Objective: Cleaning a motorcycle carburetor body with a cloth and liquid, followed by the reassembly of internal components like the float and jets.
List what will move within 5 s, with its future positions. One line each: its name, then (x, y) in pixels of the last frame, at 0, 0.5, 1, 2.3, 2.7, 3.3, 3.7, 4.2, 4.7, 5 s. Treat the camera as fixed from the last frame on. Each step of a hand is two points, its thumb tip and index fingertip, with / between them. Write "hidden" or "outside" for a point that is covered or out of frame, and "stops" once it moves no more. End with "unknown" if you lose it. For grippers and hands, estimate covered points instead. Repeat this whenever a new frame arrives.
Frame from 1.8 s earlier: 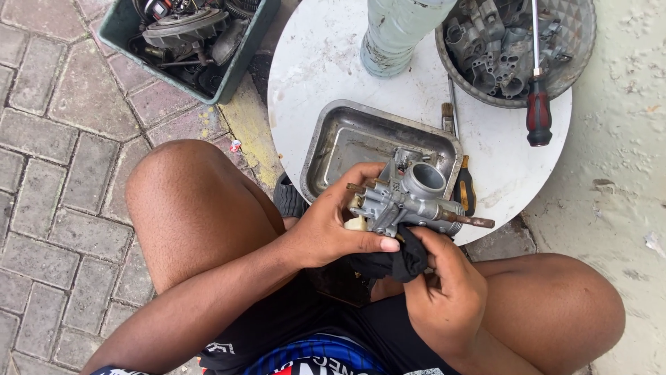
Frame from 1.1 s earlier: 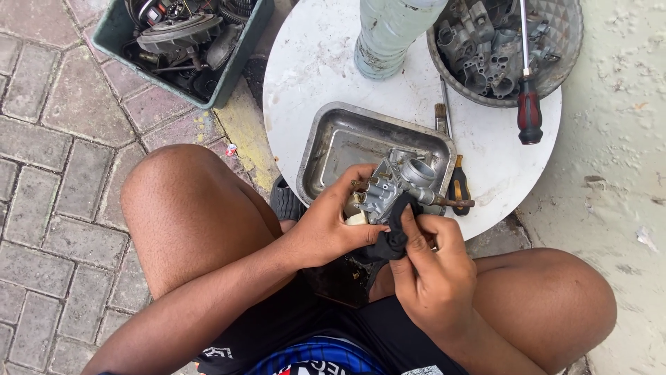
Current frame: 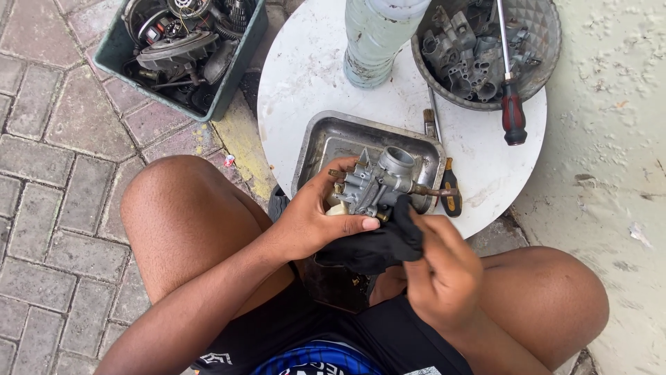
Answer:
grey metal carburetor body: (379, 185) (384, 187) (387, 193) (378, 237) (382, 238) (378, 228) (378, 258) (379, 269) (421, 252) (486, 231)
black cloth with brown patch: (385, 245) (383, 240) (392, 249) (411, 264) (411, 266) (415, 254) (510, 291) (422, 274) (464, 263) (422, 268)
cream plastic carburetor float: (336, 208) (339, 211) (341, 217) (327, 235) (335, 233) (332, 231) (322, 231) (338, 257) (368, 235) (519, 200)
left hand: (373, 221)/(363, 161) (374, 226)/(367, 162) (378, 234)/(372, 164) (367, 248)/(381, 206) (371, 246)/(386, 206) (358, 245)/(383, 194) (359, 258)/(378, 220) (349, 243)/(390, 243) (365, 261)/(368, 155) (365, 259)/(386, 217)
right hand: (408, 240)/(403, 219) (397, 231)/(394, 215) (407, 244)/(396, 222) (418, 262)/(411, 241) (418, 259)/(413, 249) (420, 250)/(427, 254) (584, 299)/(580, 297) (425, 261)/(418, 246) (443, 249)/(449, 231) (507, 237)/(507, 217)

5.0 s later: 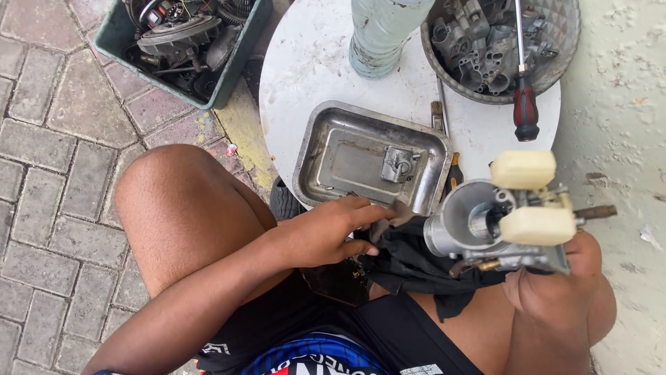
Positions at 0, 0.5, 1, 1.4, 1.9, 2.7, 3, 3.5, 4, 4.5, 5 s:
grey metal carburetor body: (494, 229) (463, 226) (412, 260) (399, 284) (427, 314) (402, 282) (403, 298) (381, 295) (385, 291) (382, 278) (427, 264)
black cloth with brown patch: (427, 266) (361, 231) (408, 214) (410, 229) (404, 224) (396, 220) (400, 232) (398, 234) (395, 226) (394, 221) (381, 211)
cream plastic carburetor float: (531, 198) (483, 194) (367, 275) (365, 308) (376, 352) (354, 313) (368, 343) (340, 322) (348, 316) (335, 300) (396, 282)
left hand: (368, 254)/(391, 212) (356, 189)/(367, 195) (379, 246)/(385, 220) (380, 267)/(372, 244) (363, 211)/(370, 198) (378, 235)/(393, 247) (378, 272)/(408, 233) (380, 229)/(379, 246) (381, 233)/(391, 233) (386, 215)/(398, 229) (358, 207)/(372, 201)
right hand: (516, 237)/(517, 216) (480, 229)/(479, 197) (438, 231)/(431, 221) (430, 245)/(432, 252) (482, 308)/(481, 299) (439, 261)/(446, 276) (425, 267)/(438, 279) (403, 264)/(409, 276) (405, 252)/(410, 256) (411, 258)/(416, 255) (426, 268)/(447, 235)

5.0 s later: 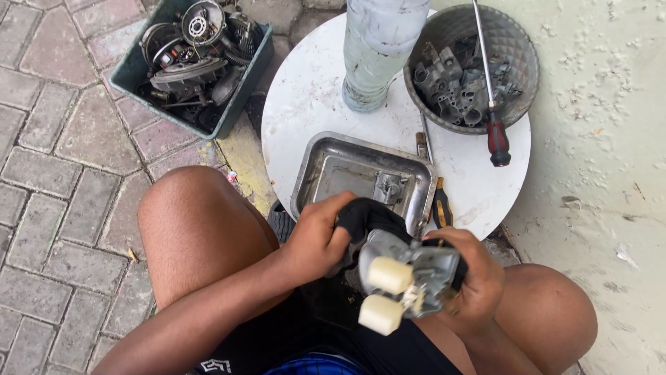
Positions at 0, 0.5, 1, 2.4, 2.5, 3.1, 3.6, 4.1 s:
grey metal carburetor body: (411, 271) (445, 221) (405, 244) (338, 166) (353, 177) (393, 212) (386, 209) (388, 216)
black cloth with brown patch: (369, 224) (393, 269) (442, 281) (434, 335) (430, 341) (401, 271) (397, 274) (444, 262)
cream plastic carburetor float: (386, 294) (464, 178) (374, 203) (243, 144) stops
left hand: (348, 220)/(361, 216) (373, 222)/(369, 249) (356, 255)/(377, 214) (313, 184)/(314, 171) (329, 193)/(326, 176) (378, 234)/(372, 206) (367, 229)/(360, 195) (371, 248)/(366, 203)
right hand: (410, 275)/(428, 244) (453, 236)/(447, 221) (429, 252)/(414, 236) (489, 328)/(452, 311) (459, 321)/(430, 302) (425, 257)/(417, 253) (421, 265)/(418, 270) (454, 256)/(453, 239)

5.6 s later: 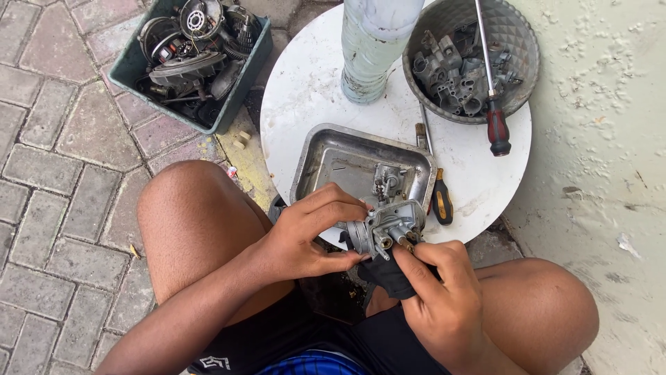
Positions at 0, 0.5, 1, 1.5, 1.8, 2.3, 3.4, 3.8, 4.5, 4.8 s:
grey metal carburetor body: (387, 227) (383, 224) (378, 237) (377, 228) (380, 237) (382, 250) (381, 278) (377, 275) (380, 266) (381, 219)
black cloth with brown patch: (389, 273) (425, 258) (404, 268) (420, 257) (406, 265) (469, 256) (407, 262) (426, 275) (421, 260) (417, 231)
left hand: (370, 255)/(367, 220) (368, 246)/(369, 210) (370, 263)/(378, 221) (365, 253)/(369, 214) (371, 260)/(377, 220) (358, 264)/(372, 233) (361, 295)/(383, 252) (353, 289)/(377, 250) (358, 281)/(379, 242) (369, 240)/(386, 198)
right hand: (412, 255)/(399, 245) (438, 246)/(442, 224) (452, 255)/(412, 234) (438, 244)/(422, 219) (446, 253)/(406, 233) (477, 237)/(491, 212) (450, 261)/(415, 253) (427, 268)/(406, 247) (442, 248)/(406, 234) (411, 203)/(409, 193)

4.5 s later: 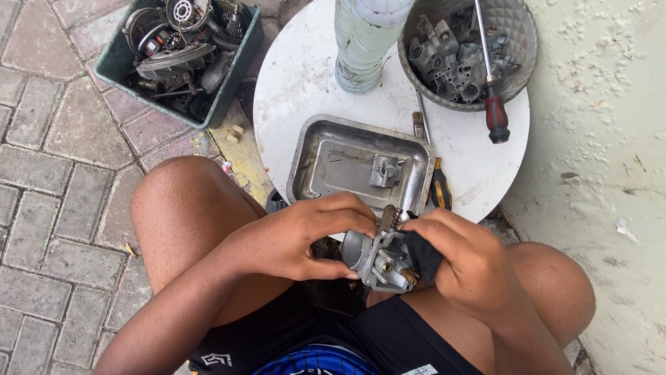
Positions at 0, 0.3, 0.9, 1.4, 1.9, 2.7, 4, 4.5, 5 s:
grey metal carburetor body: (379, 260) (379, 212) (385, 188) (383, 193) (379, 198) (383, 219) (370, 165) (394, 167) (379, 159)
black cloth with brown patch: (420, 252) (416, 223) (410, 211) (421, 212) (409, 222) (415, 219) (432, 203) (406, 217) (408, 218)
left hand: (357, 276)/(377, 236) (367, 234)/(384, 191) (368, 205)/(383, 168) (360, 208)/(381, 174) (360, 214)/(384, 183) (360, 230)/(386, 216) (349, 158)/(346, 154) (370, 181)/(361, 167) (358, 175)/(347, 158)
right hand: (442, 240)/(405, 227) (409, 195)/(407, 185) (419, 170)/(411, 160) (423, 172)/(418, 167) (418, 189)/(413, 181) (441, 207)/(401, 197) (461, 164)/(448, 178) (408, 171)/(398, 170) (422, 194)/(419, 190)

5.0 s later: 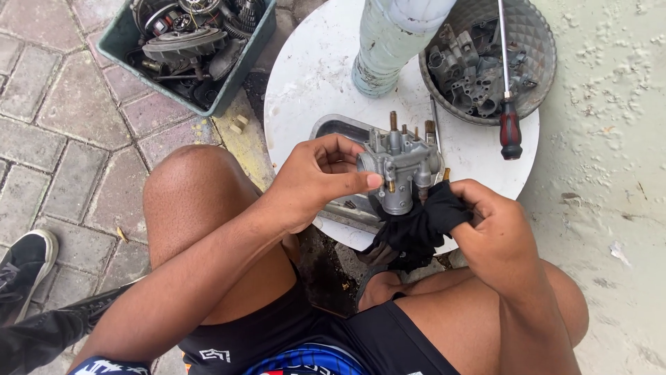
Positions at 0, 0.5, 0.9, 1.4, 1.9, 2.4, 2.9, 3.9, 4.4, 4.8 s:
grey metal carburetor body: (396, 167) (397, 167) (384, 153) (397, 173) (396, 178) (389, 185) (387, 186) (390, 188) (394, 202) (396, 201)
black cloth with brown patch: (418, 227) (415, 229) (422, 210) (410, 232) (411, 227) (409, 224) (410, 229) (414, 233) (409, 244) (409, 246)
left hand: (375, 181)/(362, 162) (371, 177)/(358, 156) (366, 179)/(369, 120) (377, 204)/(384, 135) (387, 220)/(378, 146) (396, 230)/(402, 142) (382, 226)/(403, 137) (378, 233)/(398, 136) (382, 245)/(406, 152) (384, 245)/(410, 151)
right hand: (435, 205)/(432, 200) (433, 202)/(430, 208) (458, 190)/(451, 186) (420, 215)/(420, 198) (423, 195)/(429, 207) (418, 193)/(428, 208) (420, 203)/(427, 210) (432, 205)/(438, 220) (414, 209)/(424, 189) (413, 204)/(424, 204)

